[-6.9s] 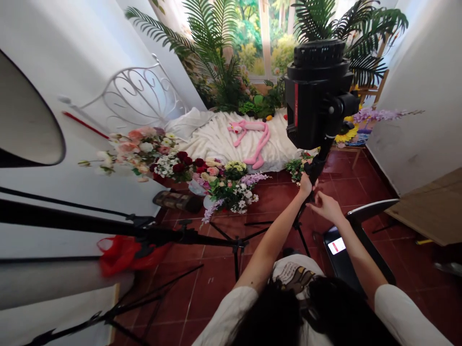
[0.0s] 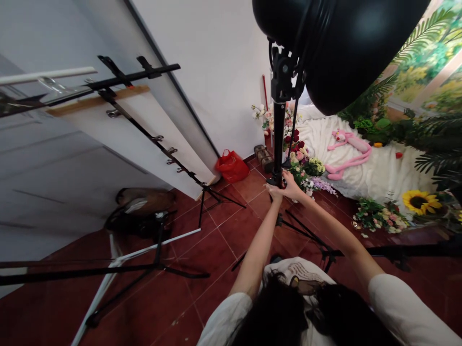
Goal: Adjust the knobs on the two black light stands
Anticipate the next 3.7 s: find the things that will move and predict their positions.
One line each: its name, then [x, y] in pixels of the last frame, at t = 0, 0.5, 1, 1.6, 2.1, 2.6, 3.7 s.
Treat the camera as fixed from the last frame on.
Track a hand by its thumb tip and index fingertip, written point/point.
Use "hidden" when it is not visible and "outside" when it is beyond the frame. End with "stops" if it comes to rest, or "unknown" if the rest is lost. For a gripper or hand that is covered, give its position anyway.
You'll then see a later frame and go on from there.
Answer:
black light stand with dome reflector: [278, 173] [278, 166] [278, 162] stops
right hand: [269, 189]/[275, 177] [262, 173]/[271, 170] [266, 171]/[273, 157] [284, 183]/[281, 177] [287, 190]/[283, 181] [285, 189]/[280, 180] [287, 184]/[282, 181]

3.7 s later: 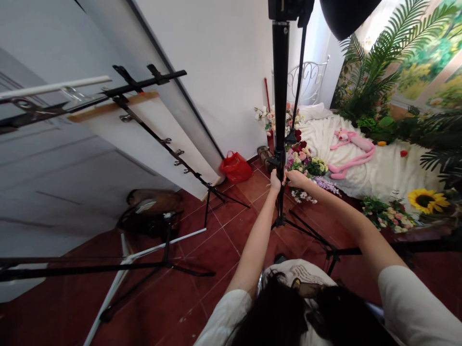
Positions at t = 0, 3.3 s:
black light stand with cylindrical lamp: [408, 248] [450, 234]
black light stand with dome reflector: [279, 161] [285, 185]
left hand: [274, 162]/[282, 179] [415, 226]/[417, 246]
right hand: [289, 183]/[284, 180] [397, 313]/[394, 315]

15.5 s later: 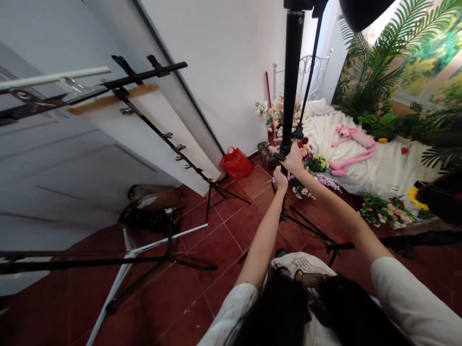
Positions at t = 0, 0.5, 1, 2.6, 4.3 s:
black light stand with dome reflector: [285, 152] [288, 142] [286, 168] [284, 173] [284, 172]
right hand: [270, 149]/[278, 139] [271, 140]/[278, 133] [272, 167]/[278, 163] [288, 174]/[285, 171] [285, 166]/[294, 175]

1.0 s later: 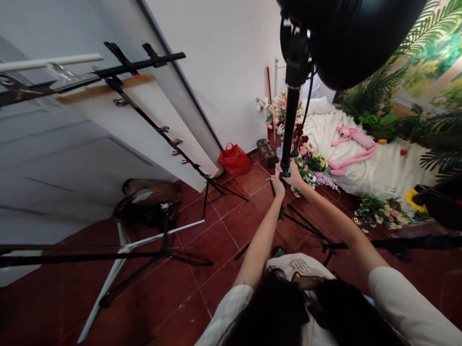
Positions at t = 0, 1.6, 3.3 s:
right hand: [272, 166]/[278, 162] [287, 173]/[284, 170] [285, 165]/[293, 175]

